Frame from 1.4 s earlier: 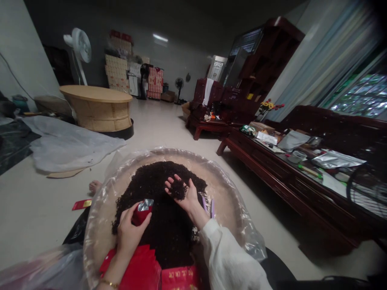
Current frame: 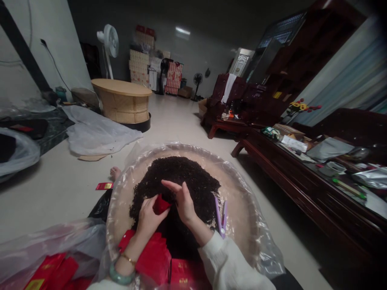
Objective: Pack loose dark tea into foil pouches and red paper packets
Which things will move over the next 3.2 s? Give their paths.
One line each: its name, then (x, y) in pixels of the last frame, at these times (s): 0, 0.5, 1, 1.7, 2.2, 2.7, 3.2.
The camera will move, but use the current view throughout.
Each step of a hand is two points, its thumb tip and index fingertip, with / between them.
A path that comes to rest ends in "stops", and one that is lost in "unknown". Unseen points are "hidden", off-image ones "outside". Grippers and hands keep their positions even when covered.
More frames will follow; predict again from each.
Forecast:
red foil-lined pouch: (161, 205) (155, 202) (144, 198) (145, 199) (151, 201) stops
left hand: (166, 206)/(160, 194) (160, 200)/(153, 191) (150, 195)/(142, 187) (151, 195)/(143, 187) (157, 198)/(150, 188) stops
right hand: (184, 181)/(164, 182) (183, 186)/(177, 178) (173, 214)/(176, 191) (154, 211)/(157, 206) (177, 210)/(176, 185) (167, 212)/(171, 186) (159, 218)/(164, 205)

